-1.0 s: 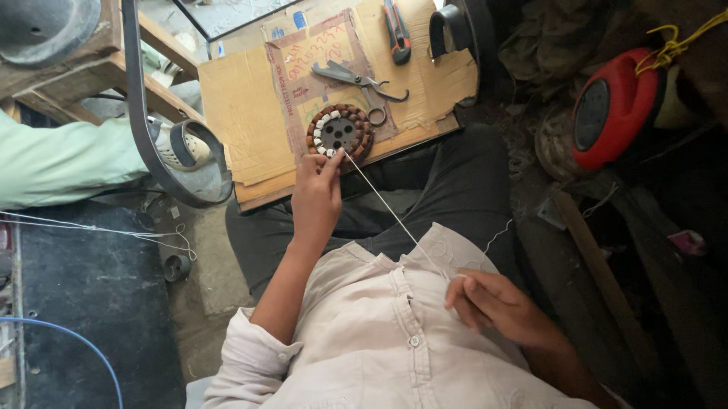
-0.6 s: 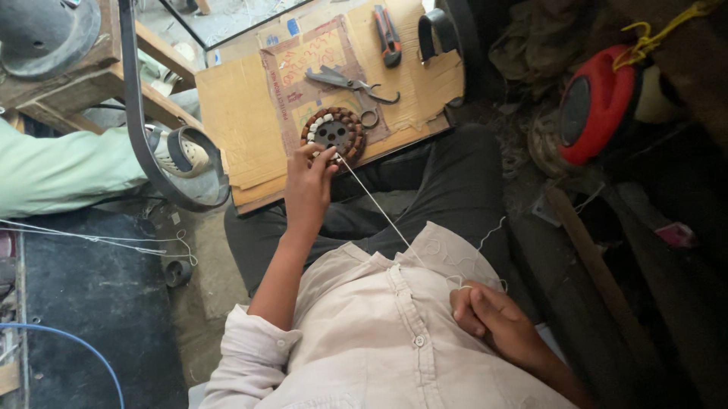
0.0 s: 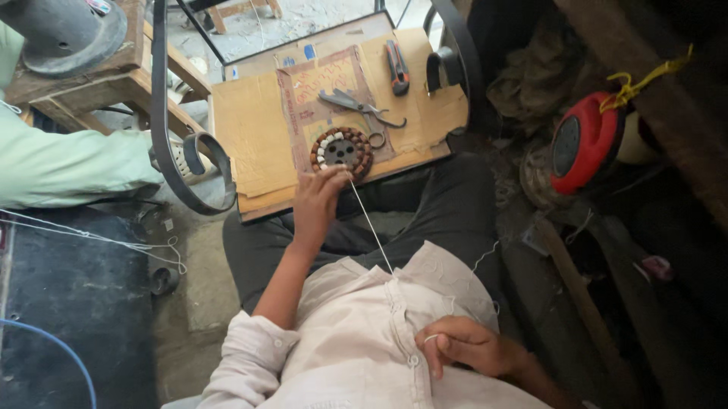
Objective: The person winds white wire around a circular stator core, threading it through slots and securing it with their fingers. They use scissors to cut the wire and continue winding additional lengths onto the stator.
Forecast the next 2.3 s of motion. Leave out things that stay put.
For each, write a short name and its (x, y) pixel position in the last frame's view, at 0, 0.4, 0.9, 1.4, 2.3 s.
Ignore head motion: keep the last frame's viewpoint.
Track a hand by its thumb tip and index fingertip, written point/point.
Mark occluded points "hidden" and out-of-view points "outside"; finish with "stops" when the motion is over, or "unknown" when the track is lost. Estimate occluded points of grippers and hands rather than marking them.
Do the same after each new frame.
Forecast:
white winding wire: (383, 256) (377, 239) (343, 226) (358, 228) (345, 226)
left hand: (342, 188)/(349, 176) (360, 231)/(357, 225) (353, 250)/(350, 244) (359, 251)/(355, 247) (350, 250)/(347, 248)
right hand: (443, 337)/(428, 355) (491, 269)/(461, 276) (359, 244)/(366, 248) (369, 247)/(376, 249) (359, 252)/(362, 249)

